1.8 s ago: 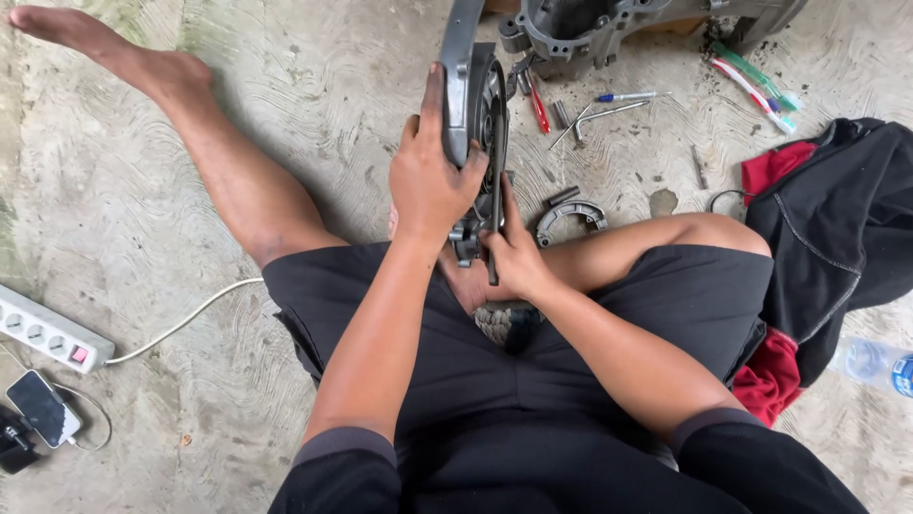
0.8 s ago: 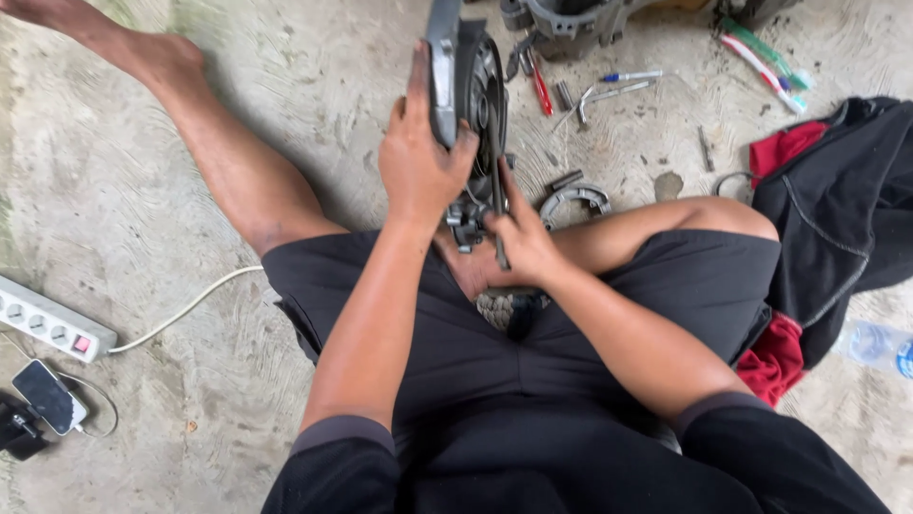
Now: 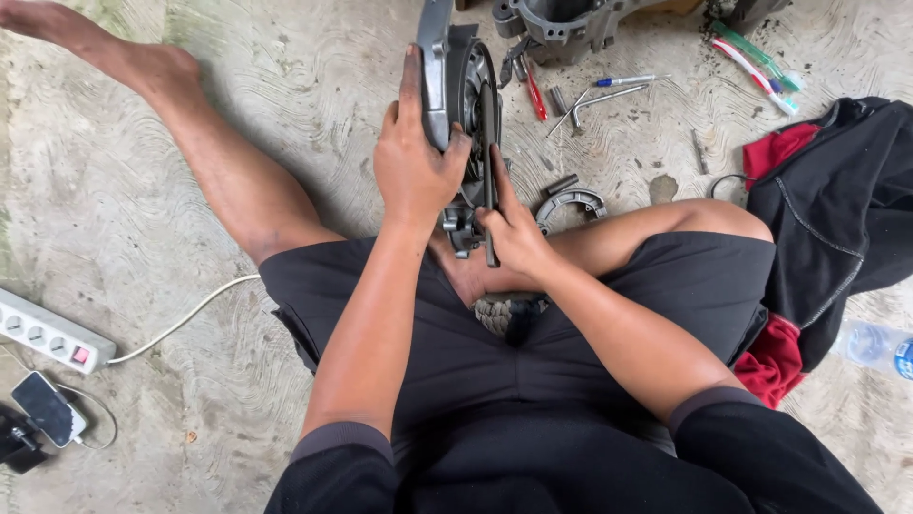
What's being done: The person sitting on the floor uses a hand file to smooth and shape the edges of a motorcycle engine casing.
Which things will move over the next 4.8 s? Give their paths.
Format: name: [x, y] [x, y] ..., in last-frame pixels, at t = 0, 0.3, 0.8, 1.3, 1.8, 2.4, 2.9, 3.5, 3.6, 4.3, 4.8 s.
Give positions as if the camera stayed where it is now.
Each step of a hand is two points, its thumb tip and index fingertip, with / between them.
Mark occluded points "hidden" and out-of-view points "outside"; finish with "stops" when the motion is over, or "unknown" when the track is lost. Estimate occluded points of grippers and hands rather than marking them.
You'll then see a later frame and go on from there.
flat metal hand file: [488, 177] [489, 187] [503, 197] [509, 208] [511, 204] [514, 209] [510, 214] [506, 223] [506, 223] [514, 212] [512, 216]
left hand: [454, 132]/[406, 55] [454, 132]/[407, 55] [453, 135]/[403, 57] [448, 135]/[399, 56] [449, 134]/[404, 53] [446, 131]/[400, 53] [434, 130]/[390, 55] [427, 133]/[384, 56] stops
right hand: [487, 216]/[494, 149] [487, 227]/[496, 161] [528, 244]/[515, 216] [525, 249]/[523, 233] [529, 251]/[529, 235] [531, 250]/[528, 232] [531, 253]/[533, 239] [528, 255]/[531, 242] [526, 256]/[530, 246] [534, 250]/[537, 238] [536, 251]/[539, 236]

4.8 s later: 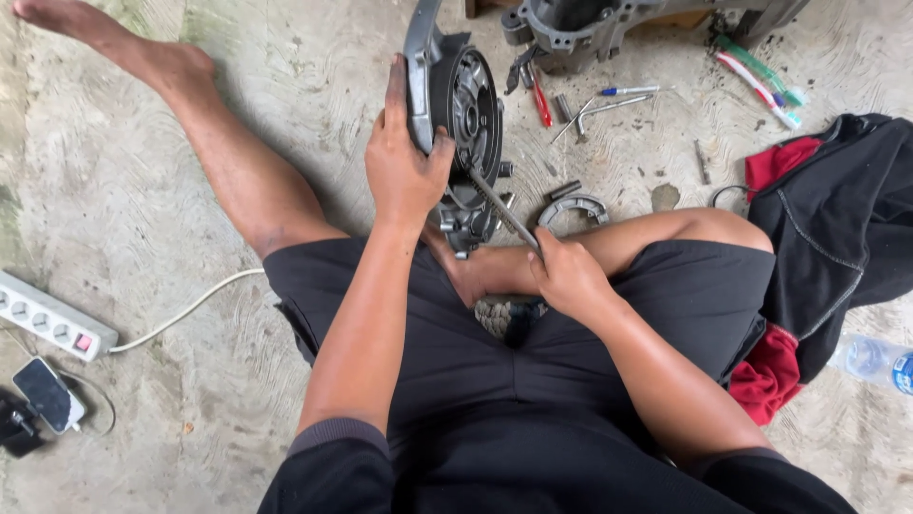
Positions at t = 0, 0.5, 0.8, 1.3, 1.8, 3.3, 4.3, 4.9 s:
grey engine casing half with round housing: [459, 123] [455, 127] [461, 117] [467, 103] [460, 95] [492, 98] stops
flat metal hand file: [514, 223] [518, 208] [508, 196] [494, 191] [489, 206] [514, 173] [515, 173] [513, 185]
left hand: [439, 139]/[397, 65] [439, 118]/[391, 64] [447, 111]/[410, 60] [482, 114]/[440, 57] [472, 97]/[430, 44] [514, 109]/[470, 53] stops
right hand: [535, 258]/[539, 243] [537, 243]/[542, 224] [520, 238]/[527, 189] [491, 195]/[498, 129] [499, 216]/[490, 154] [519, 149]/[513, 113] [523, 157]/[521, 103] [514, 167]/[523, 126]

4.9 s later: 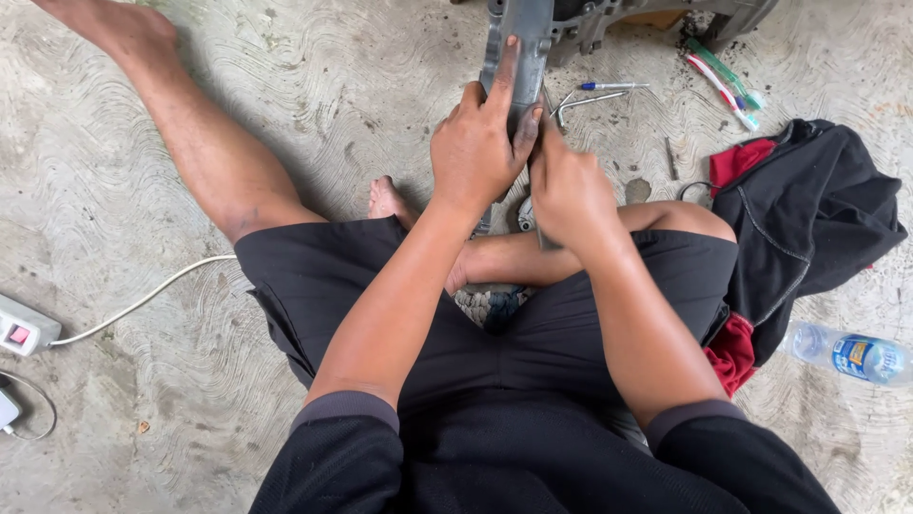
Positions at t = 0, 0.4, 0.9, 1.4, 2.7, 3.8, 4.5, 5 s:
flat metal hand file: [536, 174] [534, 165] [542, 166] [544, 158] [531, 192] [534, 170] [533, 206] [546, 153]
right hand: [541, 156]/[549, 118] [545, 146]/[544, 106] [554, 146]/[552, 123] [551, 129]/[549, 90] [533, 171]/[538, 126] [539, 147]/[537, 116] [535, 186]/[543, 151] [551, 116]/[541, 77]

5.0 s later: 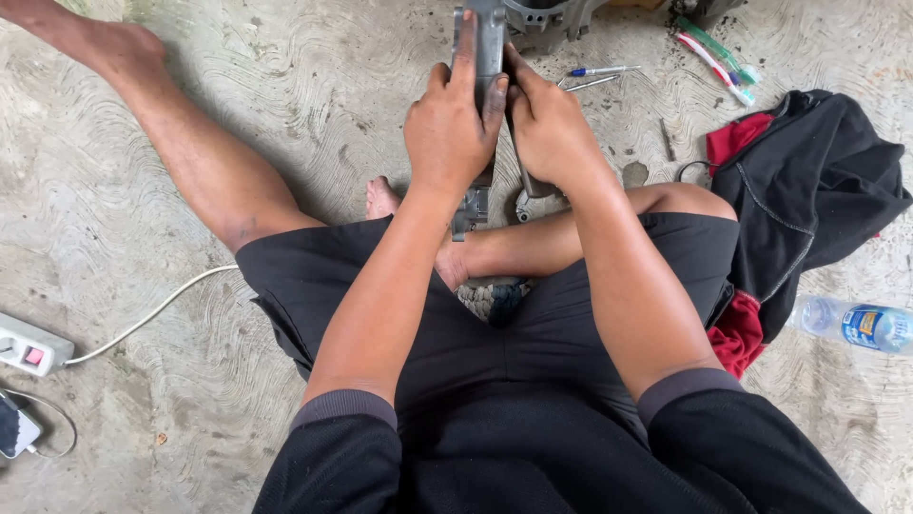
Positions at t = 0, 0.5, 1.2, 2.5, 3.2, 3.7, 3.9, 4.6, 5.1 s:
grey engine casing half with round housing: [485, 71] [492, 75] [490, 82] [504, 85] [500, 86] [511, 85] [488, 84] [457, 94] [463, 100]
flat metal hand file: [518, 131] [533, 105] [537, 177] [556, 124] [560, 113] [559, 159] [550, 135] [528, 182] [535, 189]
left hand: [502, 76]/[462, 19] [510, 94]/[473, 31] [505, 89]/[471, 27] [525, 108]/[491, 45] [520, 111]/[482, 49] [530, 110]/[494, 46] [507, 104]/[467, 40] [451, 98]/[419, 45] [450, 102]/[417, 47]
right hand: [518, 93]/[506, 54] [530, 67]/[513, 37] [532, 186]/[525, 104] [539, 119]/[536, 77] [545, 116]/[533, 59] [552, 163]/[541, 90] [546, 150]/[525, 72] [547, 215]/[526, 161] [548, 219]/[531, 166]

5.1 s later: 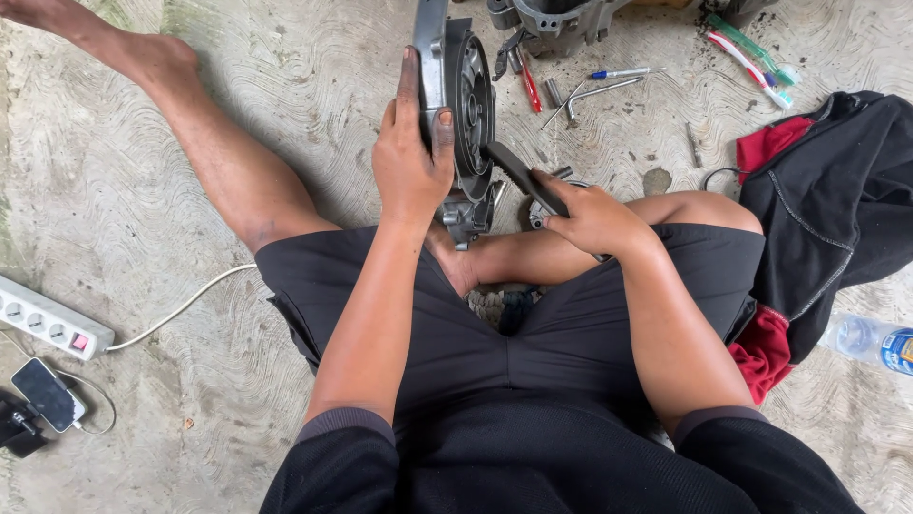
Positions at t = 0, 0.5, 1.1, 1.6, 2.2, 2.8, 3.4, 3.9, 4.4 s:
grey engine casing half with round housing: [456, 109] [476, 106] [502, 102] [499, 103] [482, 109] [363, 81] [296, 86] [327, 116] [341, 132]
flat metal hand file: [542, 194] [544, 192] [550, 196] [551, 192] [536, 201] [487, 163] [400, 126] [438, 171] [438, 177]
left hand: [444, 111]/[408, 59] [485, 114]/[447, 59] [520, 139]/[484, 60] [516, 140]/[480, 59] [497, 138]/[454, 59] [317, 93]/[247, 26] [238, 98]/[182, 66] [264, 118]/[219, 91] [276, 136]/[245, 116]
right hand: [554, 224]/[538, 171] [551, 220]/[540, 168] [550, 217]/[542, 166] [549, 216]/[541, 162] [529, 216]/[527, 164] [490, 189]/[478, 131] [414, 181]/[409, 131] [432, 187]/[424, 132] [442, 201]/[434, 147]

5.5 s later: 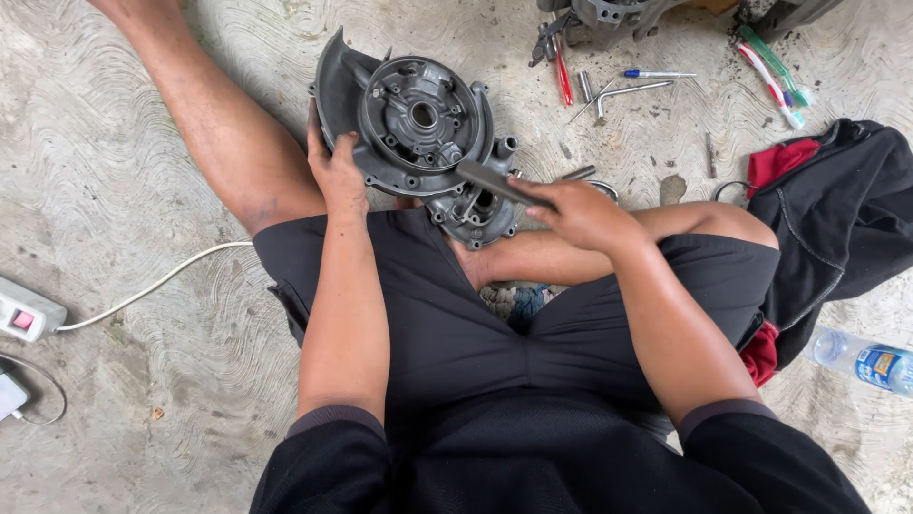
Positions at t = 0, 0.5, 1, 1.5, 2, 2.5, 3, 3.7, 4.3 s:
flat metal hand file: [522, 193] [496, 200] [512, 197] [511, 202] [514, 196] [517, 193] [512, 194] [504, 200] [509, 216]
right hand: [526, 212]/[516, 191] [511, 211]/[490, 192] [527, 210]/[509, 193] [535, 211]/[509, 198] [533, 207]/[512, 192] [536, 198]/[512, 187] [529, 205]/[508, 191] [524, 207]/[501, 192] [527, 218]/[501, 208]

